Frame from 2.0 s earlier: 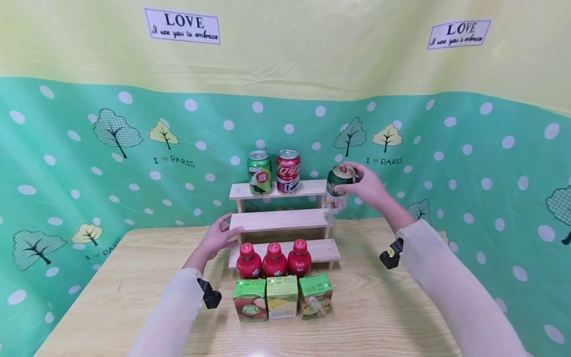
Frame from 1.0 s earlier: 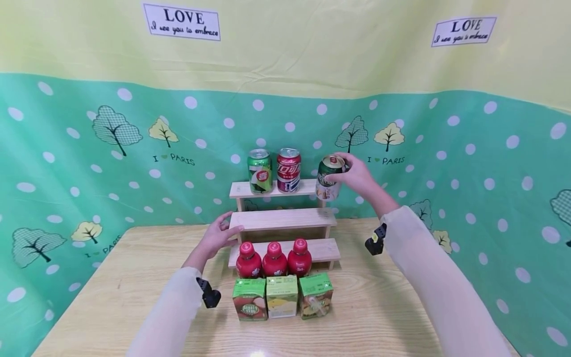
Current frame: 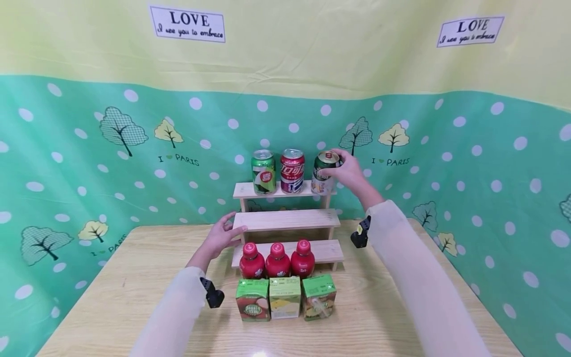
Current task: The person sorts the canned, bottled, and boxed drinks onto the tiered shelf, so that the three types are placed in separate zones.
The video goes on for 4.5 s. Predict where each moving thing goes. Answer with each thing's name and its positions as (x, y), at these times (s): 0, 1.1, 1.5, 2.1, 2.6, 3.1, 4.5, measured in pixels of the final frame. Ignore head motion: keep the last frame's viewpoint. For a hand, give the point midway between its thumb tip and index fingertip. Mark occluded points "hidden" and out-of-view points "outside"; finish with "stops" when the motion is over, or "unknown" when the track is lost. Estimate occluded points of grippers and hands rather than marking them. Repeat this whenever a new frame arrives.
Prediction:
right hand: (323, 159) (322, 156) (321, 163) (322, 162) (321, 161) (325, 163) (326, 210)

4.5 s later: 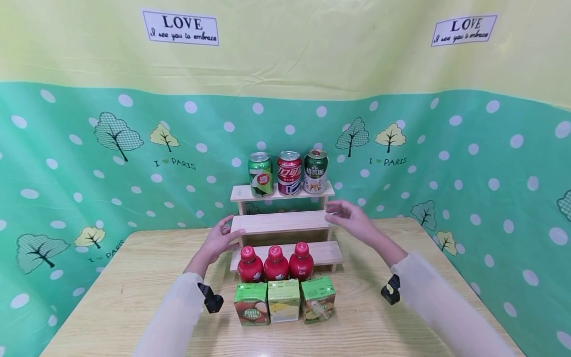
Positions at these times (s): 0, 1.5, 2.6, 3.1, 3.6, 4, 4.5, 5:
red drink bottle: (302, 263) (302, 262) (339, 251) (342, 228) (321, 211) (303, 202) (290, 197) (280, 199)
right hand: (323, 211) (292, 264) (334, 242) (338, 215) (317, 198) (298, 190) (283, 183) (273, 185)

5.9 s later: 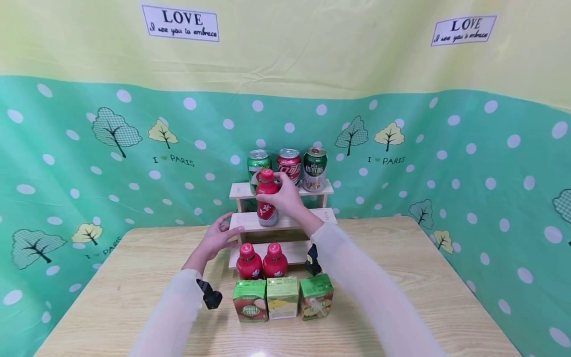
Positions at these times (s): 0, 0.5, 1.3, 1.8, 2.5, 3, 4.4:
right hand: (261, 184) (256, 184) (254, 186) (256, 187) (267, 212) (273, 239) (265, 264)

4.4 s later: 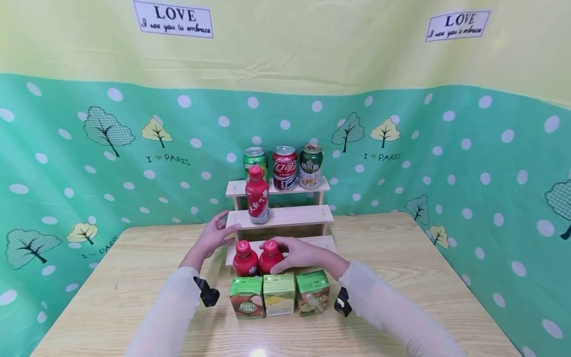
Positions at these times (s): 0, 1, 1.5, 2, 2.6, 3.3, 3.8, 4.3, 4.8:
red drink bottle: (271, 260) (274, 255) (280, 251) (286, 244) (295, 223) (298, 209) (296, 203) (295, 197) (294, 195)
right hand: (262, 261) (264, 255) (270, 246) (278, 236) (290, 211) (292, 195) (291, 188) (289, 183) (289, 180)

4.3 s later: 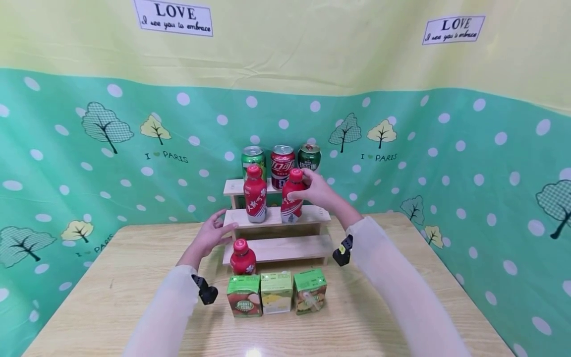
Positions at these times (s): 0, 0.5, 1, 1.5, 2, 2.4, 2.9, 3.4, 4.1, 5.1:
right hand: (287, 183) (287, 179) (285, 180) (287, 181) (286, 180) (285, 180) (291, 188) (288, 205) (250, 246) (234, 258)

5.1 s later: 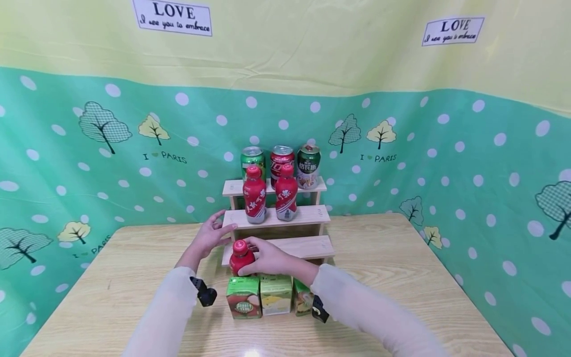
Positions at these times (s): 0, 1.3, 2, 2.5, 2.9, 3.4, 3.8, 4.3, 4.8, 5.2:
red drink bottle: (242, 260) (244, 257) (252, 245) (268, 233) (281, 227) (303, 214) (322, 195) (329, 193) (328, 194) (321, 193)
right hand: (233, 259) (233, 256) (242, 238) (259, 225) (275, 217) (299, 204) (317, 183) (326, 183) (324, 182) (319, 178)

